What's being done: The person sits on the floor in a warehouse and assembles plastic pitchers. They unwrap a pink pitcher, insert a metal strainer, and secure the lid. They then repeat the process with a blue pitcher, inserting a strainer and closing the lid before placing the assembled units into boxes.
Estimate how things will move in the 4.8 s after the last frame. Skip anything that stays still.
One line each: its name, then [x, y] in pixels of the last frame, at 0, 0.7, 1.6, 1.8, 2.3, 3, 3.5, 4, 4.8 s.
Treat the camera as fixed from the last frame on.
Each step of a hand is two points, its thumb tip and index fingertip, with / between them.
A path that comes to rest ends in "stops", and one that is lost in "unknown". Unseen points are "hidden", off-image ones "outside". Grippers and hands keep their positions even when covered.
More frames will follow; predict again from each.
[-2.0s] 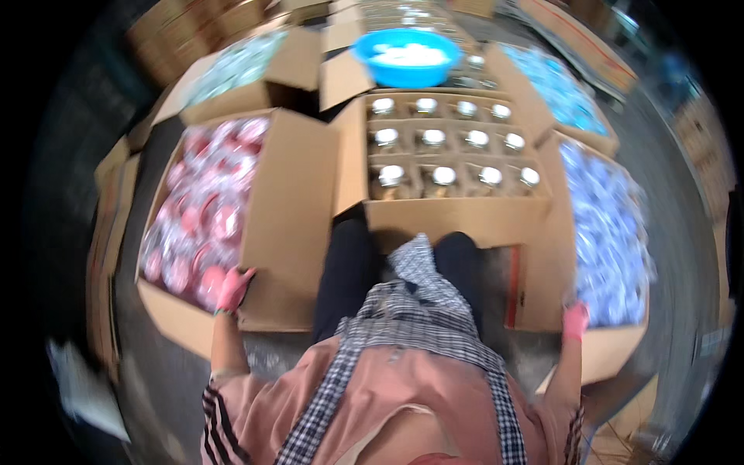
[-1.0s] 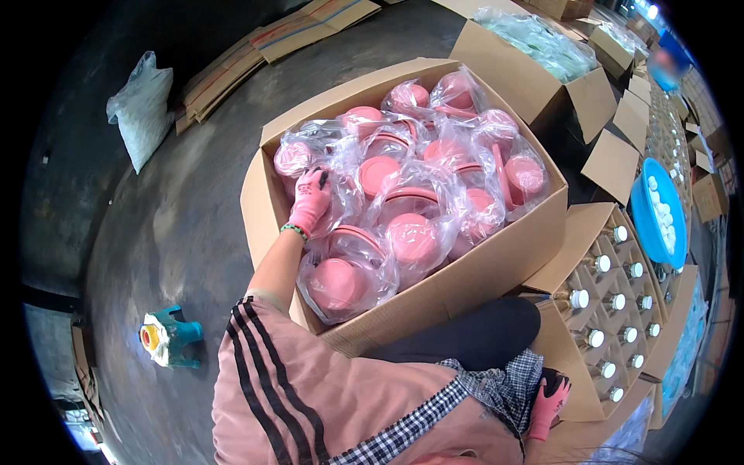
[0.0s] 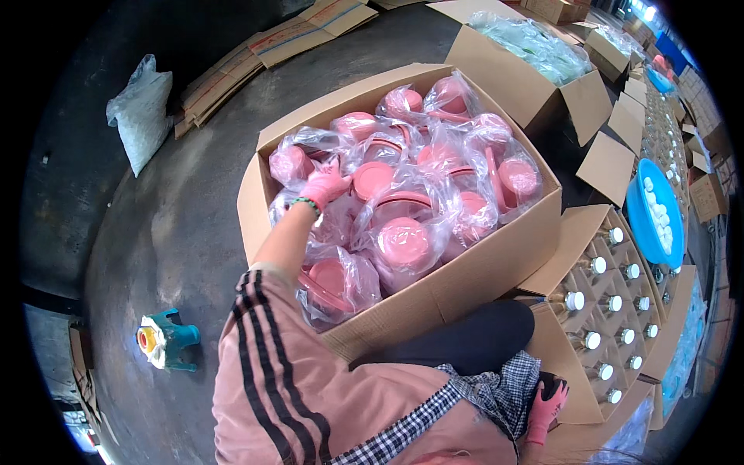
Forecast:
pink thermos pitcher body: [329, 169] [380, 129] outside [559, 352] [551, 375] [551, 428] [523, 417] [513, 406] [537, 400]
clear plastic bag: [329, 166] [371, 89] outside [584, 349] [555, 421] [569, 413] [580, 407] [532, 378] [542, 384]
left hand: [349, 177]/[334, 162] [309, 106]/[325, 79] outside/[610, 457] outside/[579, 376] [487, 412]/[540, 343] [482, 383]/[524, 361] [572, 389]/[569, 395] [557, 404]/[551, 401] [531, 313]/[535, 298]
right hand: [542, 385]/[555, 379] [553, 347]/[574, 333] [559, 424]/[577, 418] [565, 417]/[579, 415] [577, 417]/[590, 400] outside outside outside [561, 419]/[593, 406]

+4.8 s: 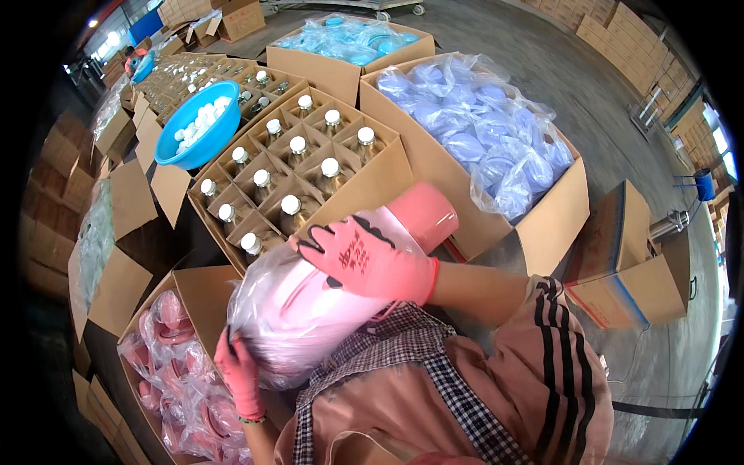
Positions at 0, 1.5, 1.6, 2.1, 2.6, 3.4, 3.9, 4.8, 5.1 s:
pink thermos pitcher body: [331, 291] [317, 292] [310, 300] [301, 285] [301, 285] [319, 323] [323, 290] [298, 296] [298, 296]
round coral-pink cap with black center: hidden [289, 248] [276, 257] [268, 245] [268, 245] [294, 275] [299, 247] [226, 258] [225, 258]
clear plastic bag: [285, 320] [333, 349] stops
cardboard box of lavender pitchers: [477, 151] [477, 151] [477, 151] [477, 147] [495, 175] [467, 162] stops
left hand: [234, 335]/[226, 325] [251, 272]/[250, 258] [233, 284]/[239, 266] [237, 287]/[242, 278] [231, 297]/[234, 288] [235, 298]/[241, 273] [281, 290]/[261, 263] [219, 285]/[216, 279] [217, 291]/[213, 282]
right hand: [329, 275]/[303, 241] [350, 350]/[346, 346] [361, 306]/[357, 298] [496, 233]/[516, 229] [495, 271]/[510, 270] [326, 292]/[325, 251] [328, 201]/[319, 210] [267, 258]/[256, 237] [262, 249]/[247, 232]

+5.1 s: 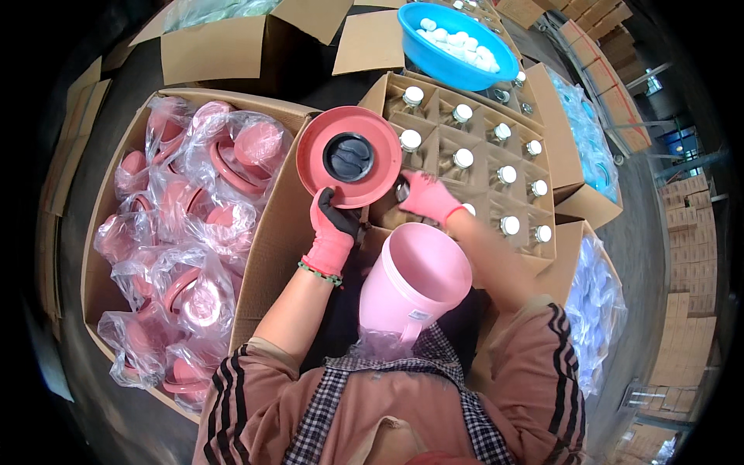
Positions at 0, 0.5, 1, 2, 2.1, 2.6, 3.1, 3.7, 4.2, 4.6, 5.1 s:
pink thermos pitcher body: [409, 291] [409, 291] [409, 291] [409, 291] [409, 291] [409, 291] [406, 323] [408, 328] [411, 331] [402, 317] [410, 333]
round coral-pink cap with black center: [349, 157] [279, 199] [266, 148] [433, 164] [440, 165] [405, 238] [406, 249] [403, 253] [405, 255] [411, 245] [413, 258]
silver glass thermos liner: [398, 200] [530, 163] [450, 166] [439, 276] [439, 276] hidden hidden hidden hidden hidden hidden
left hand: [328, 187]/[331, 174] [330, 195]/[352, 183] [354, 154]/[370, 151] [419, 193]/[415, 137] [434, 203]/[431, 141] [401, 255]/[399, 213] [382, 299]/[408, 238] [385, 314]/[406, 273] [388, 325]/[401, 268] [387, 217]/[393, 224] [393, 224]/[400, 224]
right hand: [401, 206]/[405, 175] [625, 205]/[626, 193] [462, 261]/[467, 228] [537, 184]/[491, 166] [537, 181]/[496, 163] [476, 243]/[453, 225] [445, 315]/[467, 271] [445, 317]/[462, 284] [448, 319]/[458, 286] [454, 228]/[440, 235] [476, 243]/[449, 235]

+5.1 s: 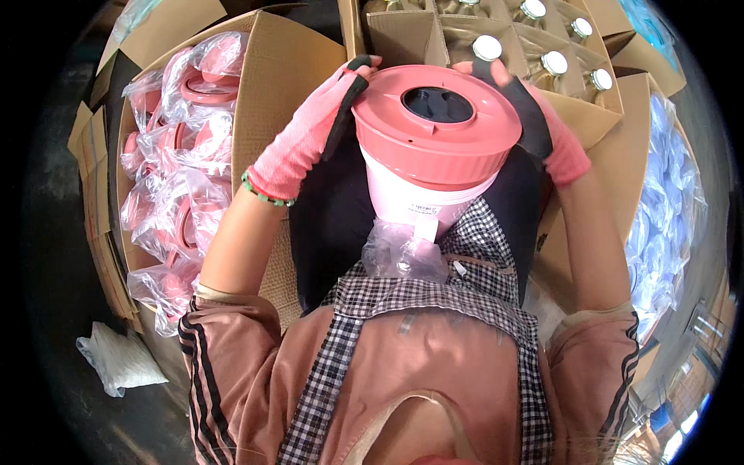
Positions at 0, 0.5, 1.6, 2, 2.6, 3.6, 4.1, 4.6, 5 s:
pink thermos pitcher body: [428, 203] [430, 212] [431, 226] [440, 225] [440, 225] [439, 217] [420, 224] [422, 207] [427, 203]
round coral-pink cap with black center: [437, 116] [439, 123] [437, 129] [451, 132] [413, 116] [427, 127] [450, 146] [456, 142] [451, 139]
left hand: [360, 64]/[383, 67] [390, 190]/[384, 87] [393, 206]/[400, 155] [421, 217]/[382, 112] [322, 71]/[344, 70] [370, 113]/[369, 80] [390, 87]/[427, 88] [402, 86]/[427, 91] [384, 90]/[404, 100]
right hand: [495, 66]/[460, 69] [489, 173]/[497, 107] [461, 211]/[473, 166] [564, 81]/[534, 54] [492, 151]/[493, 117] [485, 81]/[470, 81] [447, 158]/[460, 140] [466, 134]/[476, 133] [484, 246]/[484, 234]

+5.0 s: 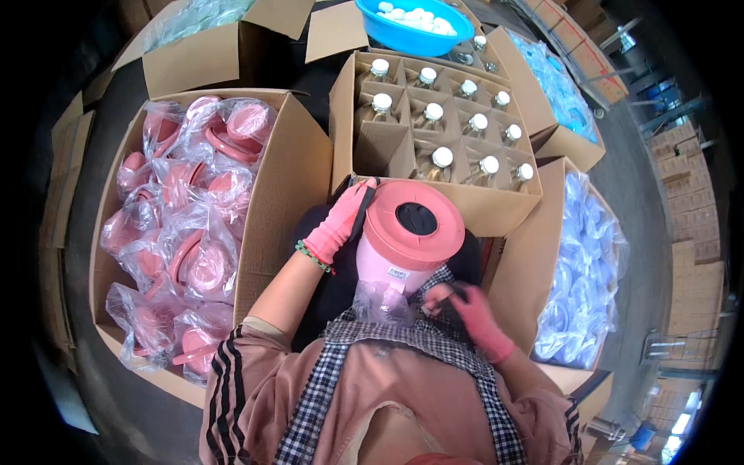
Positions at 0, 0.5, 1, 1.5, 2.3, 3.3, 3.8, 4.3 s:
pink thermos pitcher body: [395, 270] [401, 268] [419, 268] [412, 215] [433, 239] stops
round coral-pink cap with black center: [414, 222] [414, 214] [435, 206] [420, 168] [471, 181] stops
clear plastic bag: [382, 305] [392, 308] [410, 310] [275, 254] [375, 208] [402, 100] [442, 161] [471, 78]
left hand: [373, 182]/[384, 191] [365, 327]/[366, 306] [429, 345]/[427, 344] [82, 274]/[88, 219] [382, 331]/[393, 320] [293, 119]/[283, 98] [350, 174]/[349, 142] [415, 137]/[427, 119]
right hand: [444, 290]/[441, 286] [411, 287]/[389, 290] [442, 286]/[411, 291] [413, 255]/[408, 252] [417, 219]/[409, 190] [566, 211]/[563, 194] [498, 216]/[483, 194] [497, 138]/[505, 124]

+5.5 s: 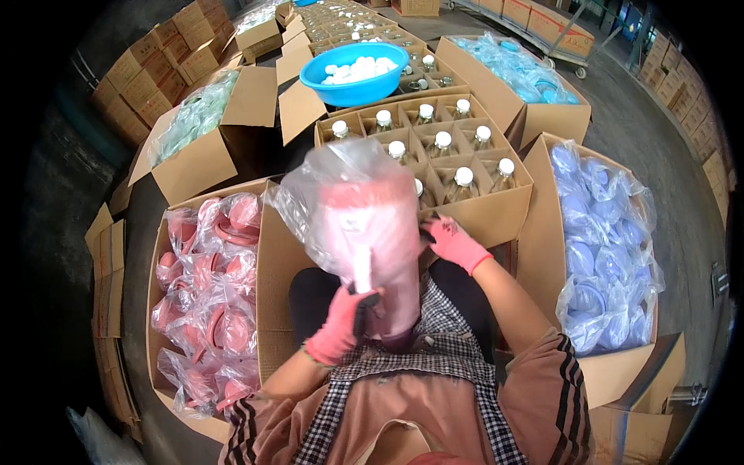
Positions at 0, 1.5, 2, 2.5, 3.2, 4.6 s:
pink thermos pitcher body: [377, 258] [379, 225] [377, 190] [414, 268] [403, 266] [407, 280]
round coral-pink cap with black center: [366, 193] [376, 110] hidden hidden hidden hidden
clear plastic bag: [349, 209] [361, 183] [426, 161] [403, 267] [398, 260] [405, 268]
lavender pitcher wrapped in plastic: hidden hidden hidden [650, 318] [639, 317] [614, 215]
left hand: [375, 288]/[375, 284] [320, 307]/[309, 289] [379, 323]/[377, 286] [323, 270]/[308, 240] [320, 242]/[313, 222] [330, 298]/[313, 267]
right hand: [425, 239]/[420, 226] [330, 246]/[331, 242] [447, 193]/[470, 162] [396, 313]/[402, 296] [621, 315]/[627, 325] [546, 183]/[547, 189]

